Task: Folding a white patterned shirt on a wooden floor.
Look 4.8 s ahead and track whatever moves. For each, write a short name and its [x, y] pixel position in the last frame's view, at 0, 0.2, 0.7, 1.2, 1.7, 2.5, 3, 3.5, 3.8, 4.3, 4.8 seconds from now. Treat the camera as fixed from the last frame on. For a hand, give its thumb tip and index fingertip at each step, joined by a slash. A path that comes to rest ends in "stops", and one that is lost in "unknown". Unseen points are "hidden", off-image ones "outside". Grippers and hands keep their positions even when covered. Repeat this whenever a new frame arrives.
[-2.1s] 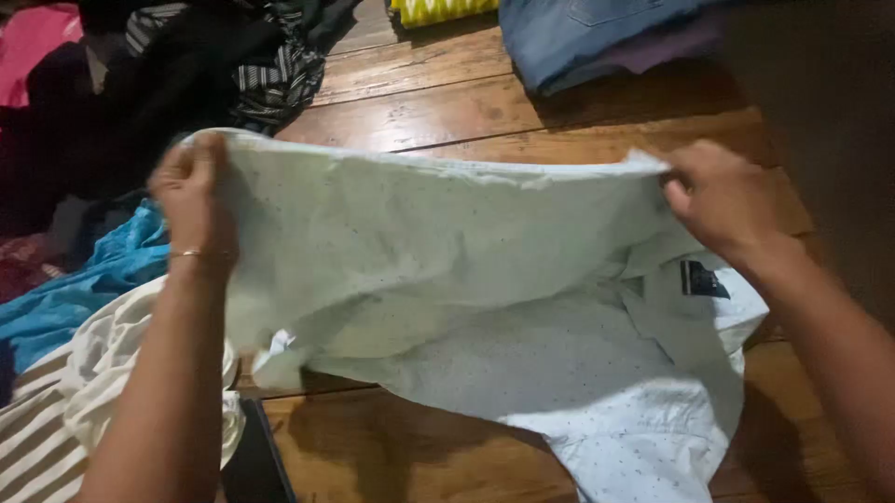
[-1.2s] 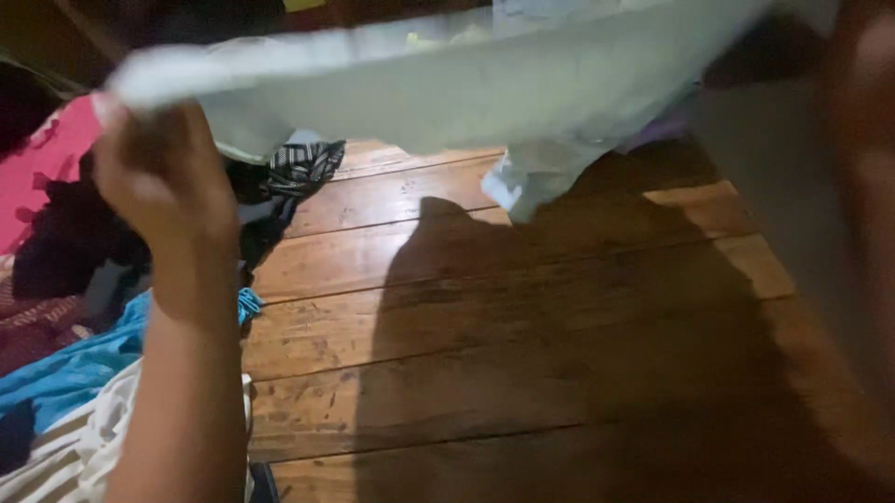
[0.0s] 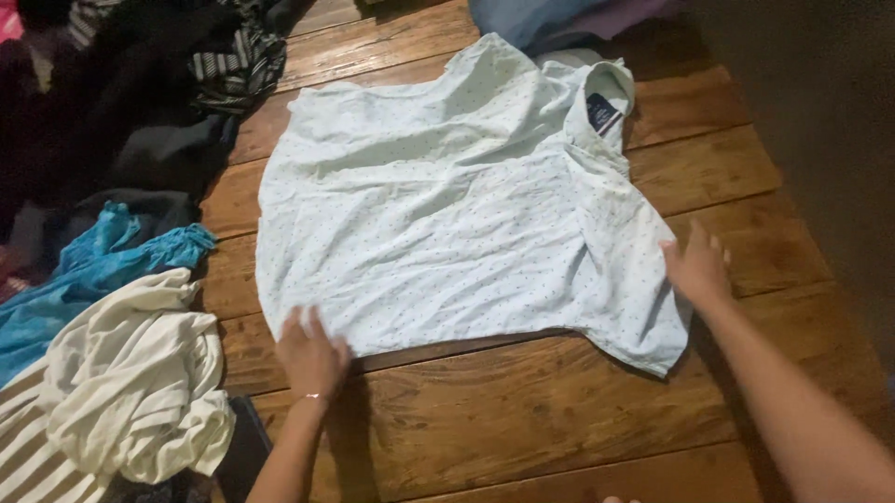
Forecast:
white patterned shirt: [461, 217] [469, 211] [486, 212] [486, 206] [499, 201] [499, 201] [509, 205] [506, 252] [505, 247] [503, 260] [499, 264]
left hand: [346, 338]/[314, 306] [426, 317]/[411, 276] [460, 315]/[450, 276] [457, 314]/[445, 275] [468, 322]/[453, 281] [369, 335]/[345, 305] [322, 361]/[327, 351] [340, 399]/[333, 386] [414, 345]/[396, 306] [388, 380]/[345, 345] [417, 302]/[401, 268]
right hand: [659, 242]/[688, 218] [654, 272]/[676, 261] [720, 299]/[736, 304] [695, 242]/[692, 234] [660, 259]/[677, 225] [551, 298]/[558, 251] [607, 305]/[595, 294] [589, 345]/[599, 340] [631, 293]/[652, 255] [599, 307]/[645, 266] [535, 268]/[542, 230]

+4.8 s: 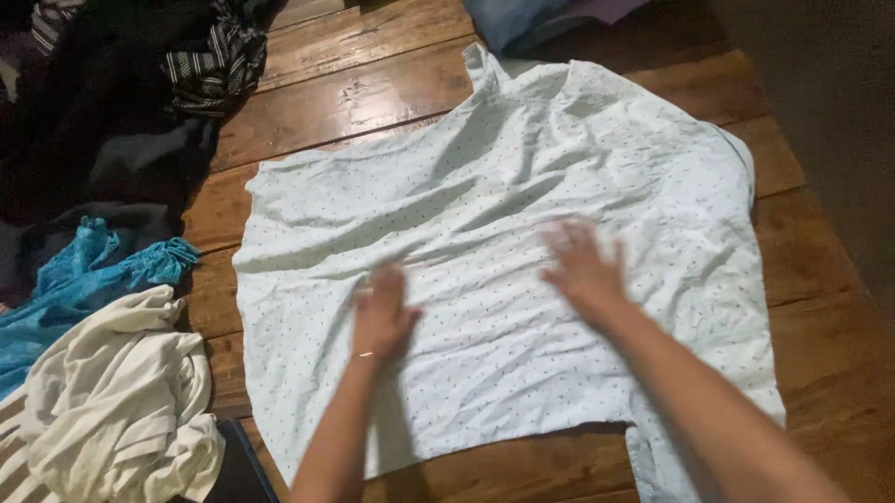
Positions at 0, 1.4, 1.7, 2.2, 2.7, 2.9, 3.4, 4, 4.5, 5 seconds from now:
white patterned shirt: [503, 272] [507, 321] [504, 310] [505, 299] [473, 360] [470, 404] outside outside [500, 333] [502, 303]
left hand: [415, 312]/[397, 275] [297, 276]/[287, 274] [277, 233]/[261, 237] [270, 204]/[264, 212] [163, 232]/[166, 220] [139, 274]/[149, 261] [148, 368]/[161, 350] [188, 495]/[212, 484] [284, 240]/[245, 214] [375, 290]/[354, 258]
right hand: [543, 274]/[551, 230] [564, 227]/[567, 220] [521, 171]/[482, 149] [538, 123]/[540, 125] [631, 129]/[624, 122] [659, 138]/[661, 122] [762, 233]/[767, 210] [796, 260]/[775, 262] [547, 147]/[539, 98] [571, 218]/[588, 181]

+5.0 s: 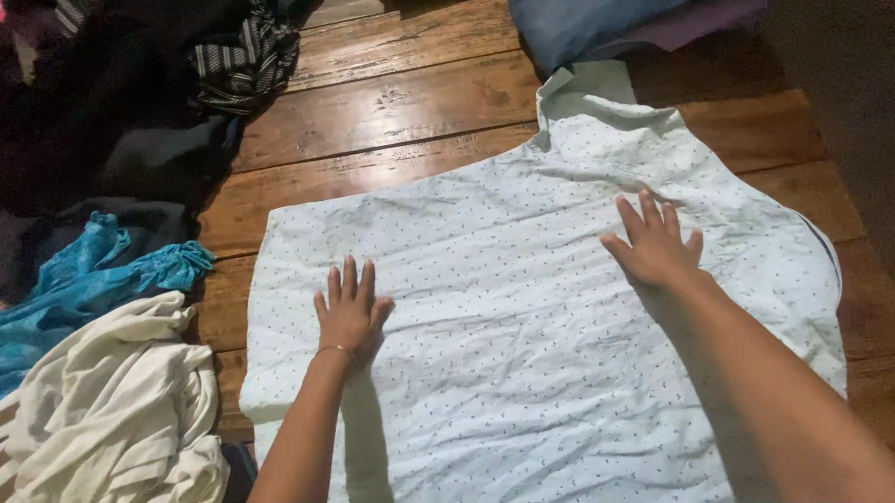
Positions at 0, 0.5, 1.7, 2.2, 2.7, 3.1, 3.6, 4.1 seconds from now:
white patterned shirt: [538, 321] [538, 321] [538, 321] [538, 321] [538, 321] [523, 323] [513, 303] [510, 286]
left hand: [389, 300]/[369, 264] [410, 308]/[385, 271] [396, 284]/[369, 247] [386, 427]/[365, 381] outside/[470, 448] [405, 455]/[425, 431] [290, 377]/[301, 356] [299, 347]/[301, 333]
right hand: [600, 240]/[618, 202] [584, 294]/[602, 246] [562, 264]/[580, 218] [637, 421]/[642, 365] outside/[596, 437] [654, 467]/[606, 422] [688, 367]/[667, 351] [640, 286]/[632, 282]

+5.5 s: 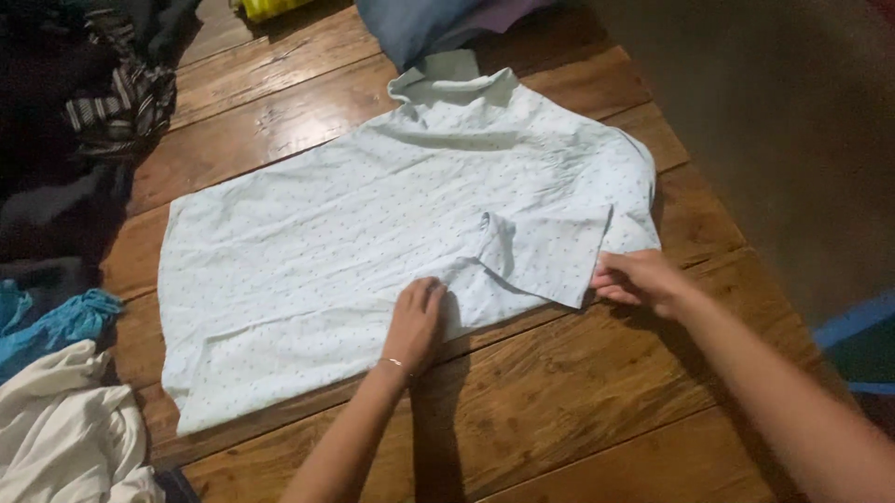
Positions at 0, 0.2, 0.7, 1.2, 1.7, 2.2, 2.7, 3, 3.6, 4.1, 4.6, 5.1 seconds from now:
white patterned shirt: [406, 238] [407, 240] [409, 242] [401, 243] [408, 241] [404, 244] [408, 243] [406, 248] [406, 252] [403, 253] [411, 251] [437, 240]
left hand: [430, 314]/[440, 285] [467, 313]/[465, 274] [479, 306]/[463, 274] [484, 238]/[480, 247] [493, 238]/[497, 242] [491, 236]/[479, 248] [505, 262]/[497, 261] [488, 247]/[488, 264] [490, 260]/[467, 253] [497, 308]/[493, 281] [439, 299]/[435, 265] [390, 303]/[385, 288]
right hand: [603, 258]/[600, 273] [572, 258]/[571, 274] [578, 245]/[606, 232] [582, 193]/[580, 201] [580, 174]/[583, 169] [588, 180]/[584, 154] [621, 232]/[608, 168] [600, 226]/[590, 195] [666, 236]/[665, 222] [647, 246]/[646, 236] [650, 241]/[650, 235] [508, 256]/[488, 244]

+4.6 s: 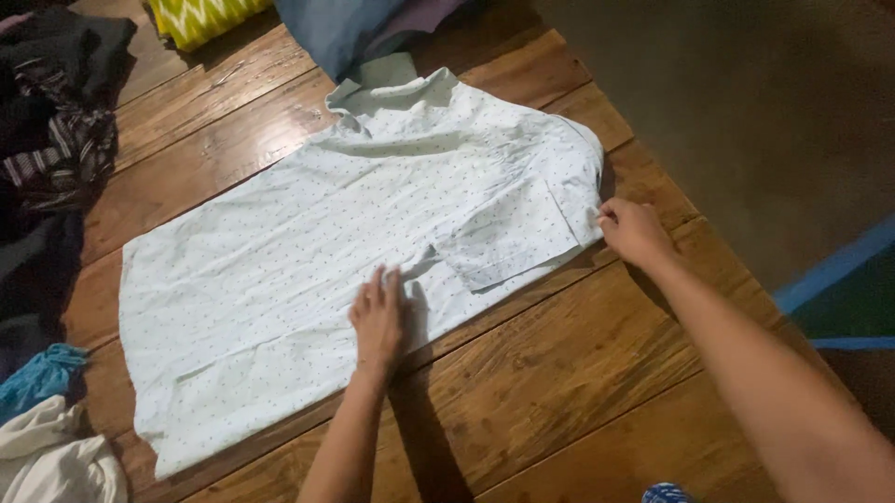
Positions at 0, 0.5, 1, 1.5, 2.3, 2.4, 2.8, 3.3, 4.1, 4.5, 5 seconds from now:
white patterned shirt: [375, 258] [397, 244] [409, 243] [421, 234] [377, 231] [377, 231] [398, 239] [398, 239] [398, 239] [400, 252] [401, 258]
left hand: [404, 303]/[395, 270] [355, 313]/[348, 299] [290, 350]/[279, 344] [224, 397]/[213, 390] [171, 418]/[169, 394] [168, 418]/[171, 390] [183, 402]/[185, 367] [304, 363]/[267, 332] [321, 386]/[277, 359] [309, 415]/[316, 373] [294, 420]/[301, 381]
right hand: [602, 220]/[603, 213] [461, 252]/[440, 243] [432, 261]/[430, 257] [399, 294]/[400, 287] [350, 336]/[320, 325] [354, 354]/[324, 335] [358, 368]/[330, 334] [384, 350]/[359, 304] [454, 356]/[422, 312] [535, 294]/[499, 278] [540, 283]/[504, 277]

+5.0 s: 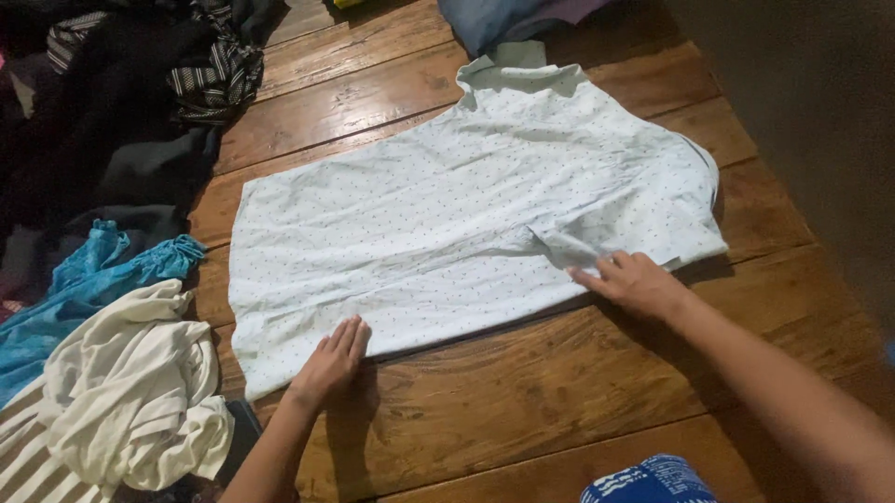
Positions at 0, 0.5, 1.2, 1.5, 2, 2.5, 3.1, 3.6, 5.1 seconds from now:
white patterned shirt: [475, 226] [496, 257] [503, 235] [513, 235] [515, 239] [495, 264] [509, 262] [510, 271] [477, 286]
left hand: [350, 354]/[361, 321] [345, 400]/[367, 364] [401, 292]/[386, 261] [325, 210]/[329, 182] [308, 193]/[311, 173] [291, 276]/[292, 269] [293, 304]/[296, 292] [391, 228]/[386, 229] [504, 217]/[508, 199]
right hand: [610, 278]/[573, 265] [624, 319]/[614, 308] [507, 222]/[499, 194] [475, 149]/[457, 124] [493, 132]/[490, 130] [504, 214]/[498, 218] [511, 251]/[513, 243] [502, 237]/[503, 223] [630, 152]/[632, 169]

